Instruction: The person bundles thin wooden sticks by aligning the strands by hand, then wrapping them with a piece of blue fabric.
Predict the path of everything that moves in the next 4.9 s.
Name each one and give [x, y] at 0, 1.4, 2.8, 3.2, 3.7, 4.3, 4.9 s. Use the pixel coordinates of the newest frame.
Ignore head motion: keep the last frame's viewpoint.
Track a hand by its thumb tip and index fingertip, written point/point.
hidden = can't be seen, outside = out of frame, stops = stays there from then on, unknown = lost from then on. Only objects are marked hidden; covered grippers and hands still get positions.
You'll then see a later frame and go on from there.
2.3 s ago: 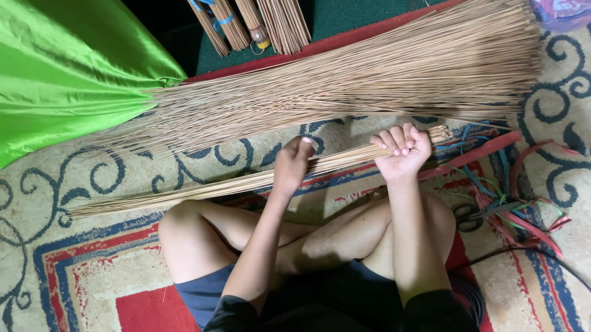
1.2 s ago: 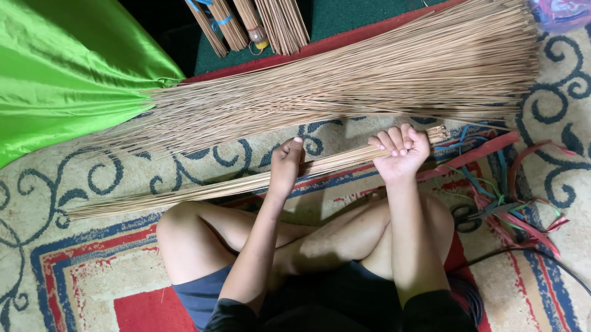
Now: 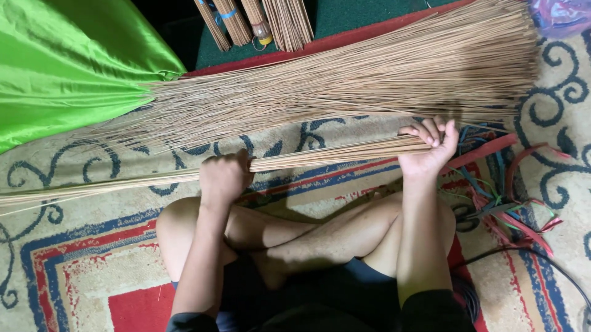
slim bundle of thin wooden sticks: [231, 170] [206, 180] [195, 195] [209, 193] [210, 190] [213, 188] [191, 184]
left hand: [243, 172]/[242, 167] [244, 175]/[237, 177] [242, 184]/[236, 183] [252, 189]/[245, 181] [251, 185]/[245, 178] [251, 177]/[244, 177] [238, 181]/[234, 175]
right hand: [452, 123]/[443, 133] [379, 131]/[352, 135] [416, 140]/[400, 126] [407, 145]/[398, 129] [416, 144]/[403, 132] [408, 148]/[401, 134] [417, 130]/[379, 124]

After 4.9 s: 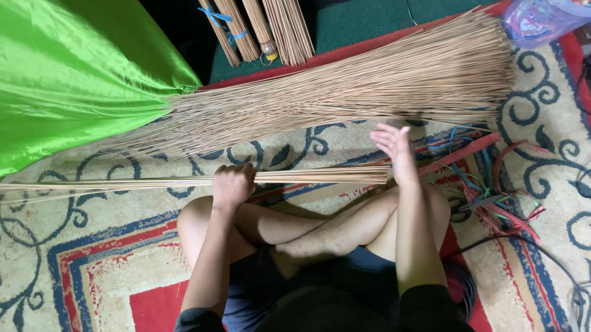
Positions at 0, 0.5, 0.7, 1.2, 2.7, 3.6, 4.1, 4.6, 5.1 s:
slim bundle of thin wooden sticks: [212, 181] [217, 181] [214, 180] [215, 183] [226, 188] [224, 188] stops
right hand: [410, 127]/[377, 124] [406, 132]/[364, 128] [397, 137]/[360, 134] [407, 139]/[370, 128] [407, 133]/[379, 121] [405, 137]/[377, 129] [394, 143]/[379, 134] [384, 146]/[382, 147] [408, 140]/[402, 143]

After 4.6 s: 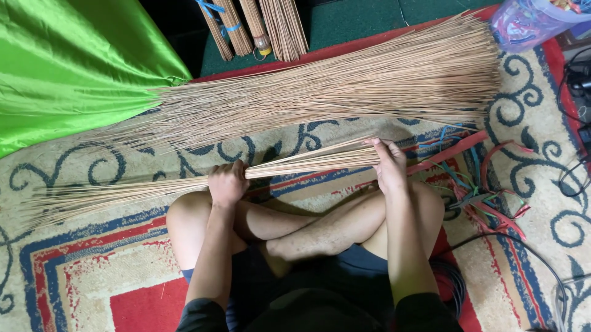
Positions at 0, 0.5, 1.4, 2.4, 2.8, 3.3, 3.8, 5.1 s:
slim bundle of thin wooden sticks: [211, 181] [210, 181] [210, 180] [194, 181] [200, 177] [215, 180] [212, 178] [216, 174]
right hand: [376, 141]/[374, 142] [401, 135]/[394, 137] [370, 143]/[371, 145] [352, 149]/[354, 150] [379, 133]/[373, 137] [410, 127]/[400, 112] [410, 131]/[393, 118] [387, 127]/[363, 125]

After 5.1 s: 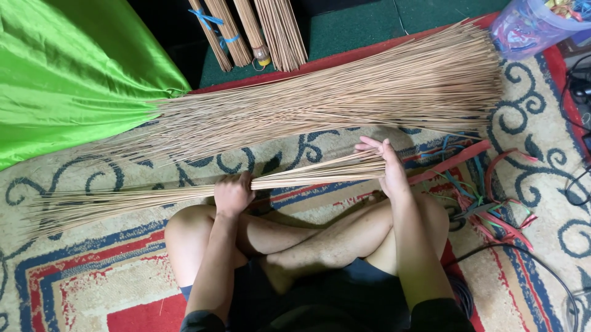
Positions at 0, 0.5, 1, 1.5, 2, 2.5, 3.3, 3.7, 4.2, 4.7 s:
slim bundle of thin wooden sticks: [214, 189] [216, 188] [213, 189] [211, 189] [214, 191] [221, 192] [236, 192] [233, 193] [230, 185] [214, 179]
left hand: [254, 181]/[246, 183] [252, 174]/[248, 179] [251, 175]/[247, 181] [249, 173]/[246, 179] [252, 184]/[248, 182] [256, 191]/[254, 188] [335, 180]/[331, 169] [323, 180]/[313, 168] [269, 189]/[262, 186] [260, 178]/[253, 173]
right hand: [389, 140]/[364, 137] [404, 138]/[400, 123] [412, 144]/[397, 132] [379, 145]/[375, 128] [374, 146]/[378, 128] [381, 159]/[369, 136] [389, 147]/[389, 164] [389, 147]/[388, 163] [401, 148]/[388, 137] [346, 158]/[339, 166]

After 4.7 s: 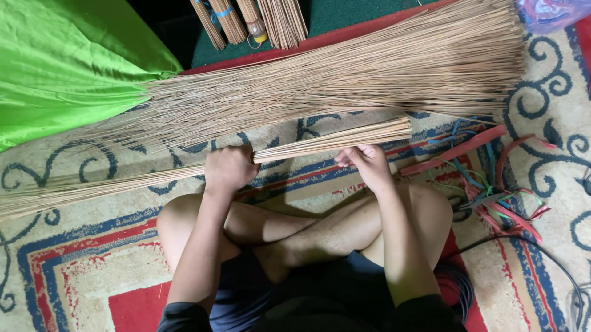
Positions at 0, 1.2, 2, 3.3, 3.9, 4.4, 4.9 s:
slim bundle of thin wooden sticks: [207, 169] [231, 179] [217, 180] [229, 184] [219, 175] [223, 170] [234, 176]
left hand: [256, 168]/[248, 162] [269, 177]/[267, 174] [237, 177]/[227, 179] [262, 185]/[259, 180] [247, 166]/[239, 171] [251, 151]/[244, 161] [262, 170]/[259, 159]
right hand: [346, 147]/[339, 155] [426, 122]/[417, 115] [408, 121]/[369, 116] [421, 130]/[420, 130] [413, 119]/[385, 112] [440, 129]/[425, 116] [447, 121]/[428, 136]

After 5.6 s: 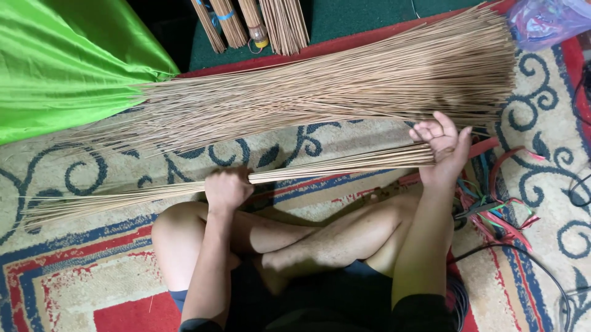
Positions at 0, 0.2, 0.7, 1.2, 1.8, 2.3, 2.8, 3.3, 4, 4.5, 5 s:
slim bundle of thin wooden sticks: [231, 182] [228, 182] [226, 182] [222, 177] [225, 177] [224, 176] [230, 175] [232, 187] [223, 177] [218, 174] [218, 183]
left hand: [252, 178]/[242, 182] [253, 181]/[245, 179] [251, 181]/[245, 182] [249, 174]/[244, 175] [246, 174]/[239, 179] [247, 175]/[237, 179] [252, 172]/[243, 176] [301, 182]/[290, 179] [276, 169]/[271, 170] [269, 155]/[266, 168] [275, 185]/[270, 182]
right hand: [472, 131]/[437, 115] [437, 127]/[400, 118] [416, 127]/[388, 122] [432, 113]/[411, 110] [436, 115]/[398, 109] [418, 119]/[383, 125] [451, 133]/[411, 111] [419, 131]/[415, 150] [426, 126]/[378, 120] [407, 140]/[391, 142] [401, 134]/[392, 150]

